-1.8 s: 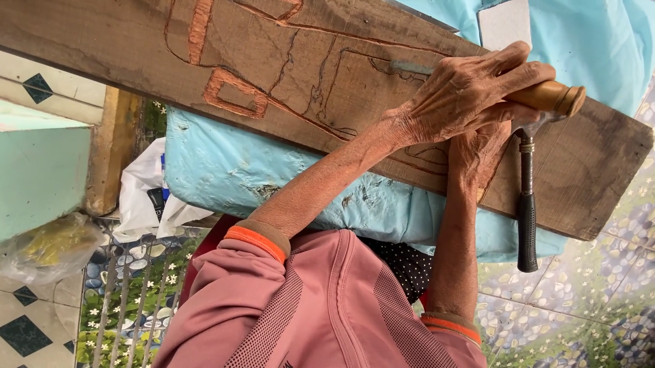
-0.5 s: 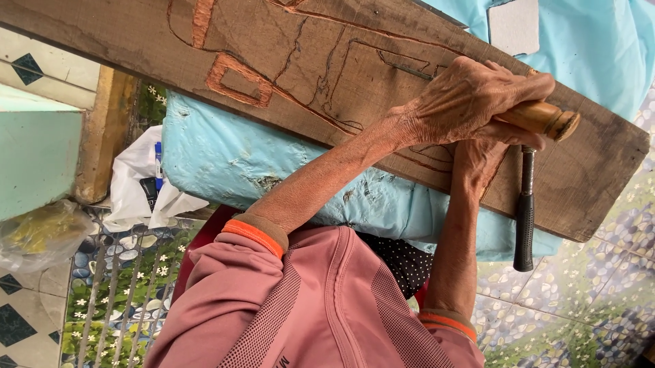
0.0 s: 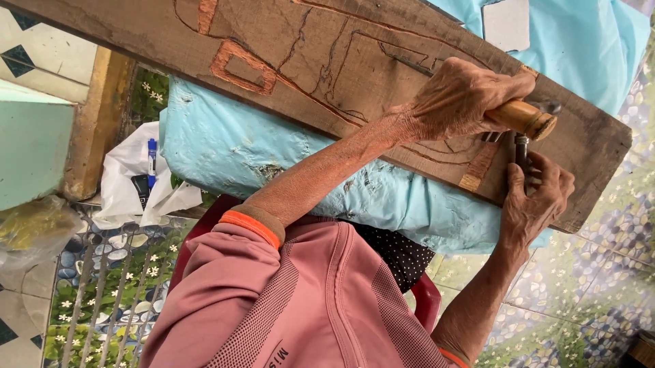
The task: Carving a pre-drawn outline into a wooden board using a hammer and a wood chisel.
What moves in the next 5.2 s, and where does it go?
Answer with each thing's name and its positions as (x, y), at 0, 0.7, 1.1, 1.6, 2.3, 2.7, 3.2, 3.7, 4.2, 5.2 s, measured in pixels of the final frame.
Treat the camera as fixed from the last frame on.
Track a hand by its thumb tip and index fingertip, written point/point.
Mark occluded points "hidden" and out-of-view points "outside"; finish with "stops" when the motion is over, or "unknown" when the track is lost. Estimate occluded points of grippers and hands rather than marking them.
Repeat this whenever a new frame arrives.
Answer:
wood chisel with wooden handle: (508, 113) (502, 117) (500, 119) (499, 120) (503, 116) (504, 114) (506, 108) (515, 96) (524, 73) (507, 98)
claw hammer with black grip: (522, 162) (559, 198) (517, 199) (522, 208) (513, 191) (522, 198) (523, 190) (529, 169) (541, 138) (544, 177)
left hand: (519, 104)/(516, 97) (519, 106)/(514, 100) (515, 109)/(522, 94) (514, 110)/(509, 103) (519, 103)/(513, 97) (523, 104)/(513, 93) (528, 105)/(521, 85) (526, 89)/(521, 73) (534, 64)/(521, 49) (519, 89)/(514, 74)
right hand: (520, 165)/(536, 153) (554, 187)/(550, 176) (519, 192)/(514, 175) (512, 198)/(500, 186) (517, 191)/(510, 173) (511, 190)/(497, 179) (520, 189)/(512, 169) (542, 166)/(528, 146) (550, 141)/(533, 123) (542, 171)/(523, 155)

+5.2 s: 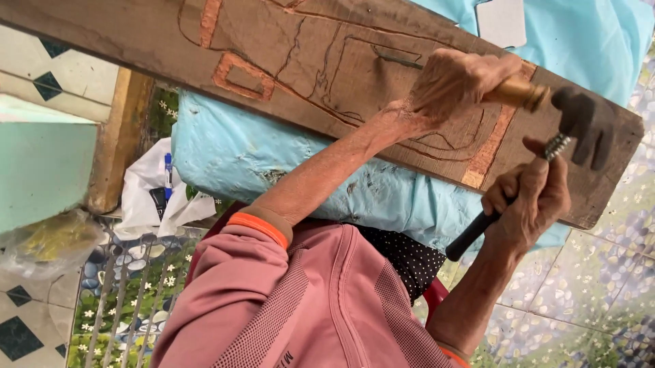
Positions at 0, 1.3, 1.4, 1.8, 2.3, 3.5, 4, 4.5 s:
wood chisel with wooden handle: (507, 91) (499, 111) (500, 112) (497, 111) (495, 113) (495, 114) (496, 106) (497, 105)
claw hammer with black grip: (542, 164) (559, 194) (558, 192) (575, 197) (515, 178) (533, 189) (553, 198) (512, 172)
left hand: (518, 81)/(511, 67) (510, 95)/(514, 86) (511, 94)/(513, 86) (508, 97)/(515, 86) (500, 93)/(508, 91) (518, 102)/(505, 87) (517, 100)/(511, 84) (508, 87)/(503, 86)
right hand: (543, 159)/(523, 145) (566, 191)/(549, 174) (562, 191)/(546, 173) (570, 195)/(557, 173) (528, 176)/(515, 160) (534, 184)/(520, 167) (547, 191)/(534, 172) (526, 174)/(518, 153)

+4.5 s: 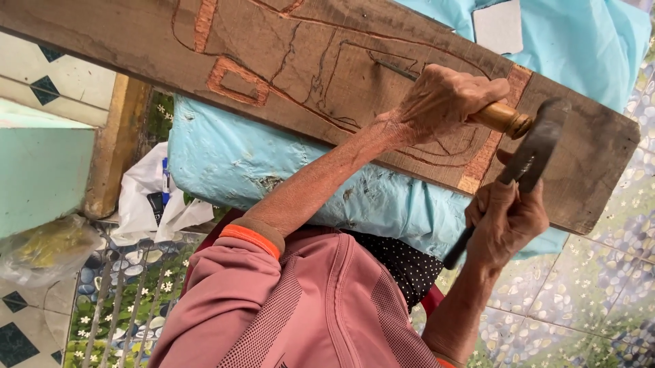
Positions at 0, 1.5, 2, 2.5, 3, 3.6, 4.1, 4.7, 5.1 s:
wood chisel with wooden handle: (491, 114) (496, 107) (500, 99) (512, 73) (482, 164) (373, 140) (362, 100) (360, 113) (366, 96)
claw hammer with black grip: (507, 182) (529, 181) (526, 168) (537, 147) (511, 197) (542, 169) stops
left hand: (502, 97)/(496, 95) (506, 94)/(501, 89) (516, 91)/(511, 74) (512, 63)/(506, 54) (500, 154)/(481, 140) (395, 142)/(372, 123) (348, 82)/(377, 59) (349, 91)/(379, 68) (386, 91)/(373, 62)
right hand: (520, 184)/(513, 162) (525, 173)/(511, 156) (531, 162)/(518, 145) (547, 145)/(530, 125) (515, 186)/(512, 180) (531, 159)/(538, 153) (536, 150)/(540, 155) stops

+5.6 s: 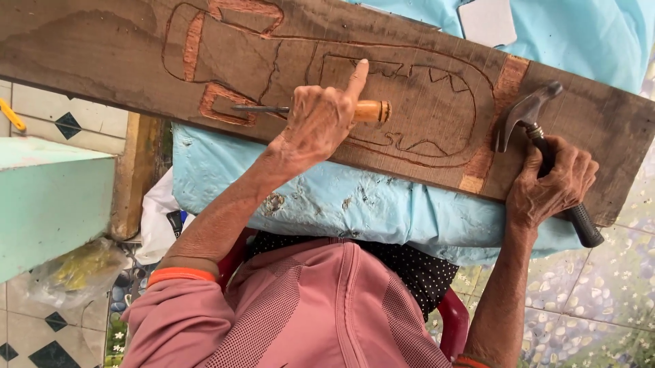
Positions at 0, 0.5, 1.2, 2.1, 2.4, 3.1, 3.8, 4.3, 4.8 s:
wood chisel with wooden handle: (360, 110) (458, 158) (476, 114) (471, 112) (471, 112) (469, 108) (470, 113) (469, 105) (470, 113)
claw hammer with black grip: (548, 157) (546, 155) (545, 154) (544, 156) (545, 156) (544, 158) (543, 157) (543, 157) (599, 164)
left hand: (366, 108)/(363, 63) (468, 146)/(452, 142) (497, 108)/(480, 103) (493, 100)/(475, 101) (493, 101)/(475, 100) (490, 96)/(478, 94) (490, 94)/(480, 92) (492, 91)/(481, 87) (486, 99)/(479, 95)
right hand: (535, 142)/(543, 145) (534, 142)/(543, 143) (533, 141)/(542, 142) (532, 138)/(542, 142) (531, 138)/(540, 143) (532, 141)/(539, 143) (531, 140)/(542, 142) (532, 141)/(540, 142) (582, 164)/(588, 153)

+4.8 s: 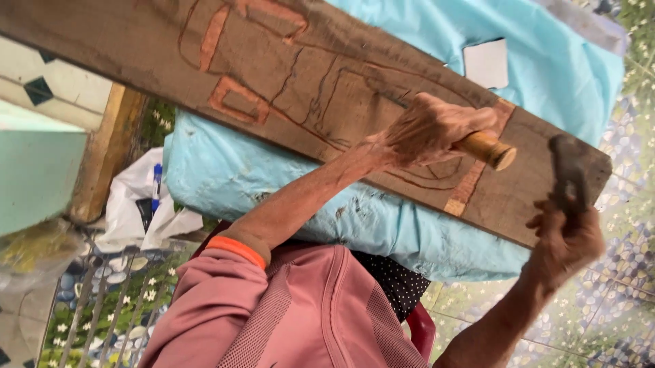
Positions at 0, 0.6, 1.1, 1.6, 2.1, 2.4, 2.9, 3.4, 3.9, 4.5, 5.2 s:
wood chisel with wooden handle: (473, 144) (471, 142) (474, 142) (475, 142) (474, 139) (478, 129) (493, 109) (492, 105) (490, 106) (489, 114) (482, 117)
claw hammer with black grip: (568, 202) (539, 221) (526, 219) (533, 241) (502, 215) (502, 207) (534, 187) (541, 185) (543, 184) (516, 190) (522, 199)
left hand: (489, 135)/(482, 130) (481, 125)/(473, 131) (482, 126)/(487, 126) (477, 126)/(488, 128) (490, 127)/(485, 122) (495, 121)/(487, 112) (505, 108)/(493, 90) (503, 103)/(491, 88) (504, 103)/(493, 87) (502, 107)/(492, 91) (500, 116)/(493, 97)
right hand: (554, 201)/(560, 192) (535, 222)/(539, 214) (523, 223)/(535, 207) (522, 223)/(508, 224) (507, 210)/(498, 197) (509, 199)/(496, 188) (531, 179)/(511, 172) (529, 168)/(515, 157) (547, 170)/(546, 149) (533, 177)/(524, 172) (514, 188)/(491, 181)

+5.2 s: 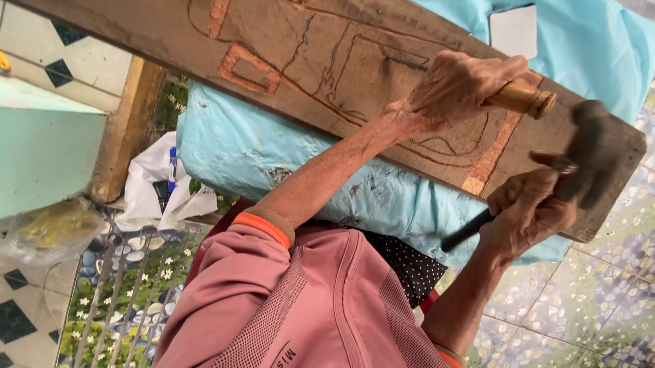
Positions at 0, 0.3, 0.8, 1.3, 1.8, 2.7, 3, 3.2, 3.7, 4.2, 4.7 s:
wood chisel with wooden handle: (508, 95) (505, 95) (506, 97) (501, 102) (502, 129) (394, 122) (379, 99) (392, 136) (379, 160) (364, 130) (400, 88)
claw hammer with black grip: (548, 180) (545, 179) (534, 179) (537, 180) (554, 154) (561, 159) (562, 160) (562, 159) (560, 161) (556, 155) (559, 156)
left hand: (528, 93)/(521, 73) (526, 91)/(517, 73) (525, 98)/(515, 76) (516, 94)/(501, 90) (509, 112)/(502, 112) (420, 136)/(397, 106) (391, 103)/(384, 61) (404, 134)/(411, 103) (376, 173)/(403, 125) (360, 131)/(387, 88) (428, 106)/(403, 71)
right hand: (540, 167)/(514, 161) (536, 168)/(514, 161) (526, 165)/(505, 163) (534, 167)/(511, 163) (548, 141)/(558, 142) (546, 143)/(560, 138) stops

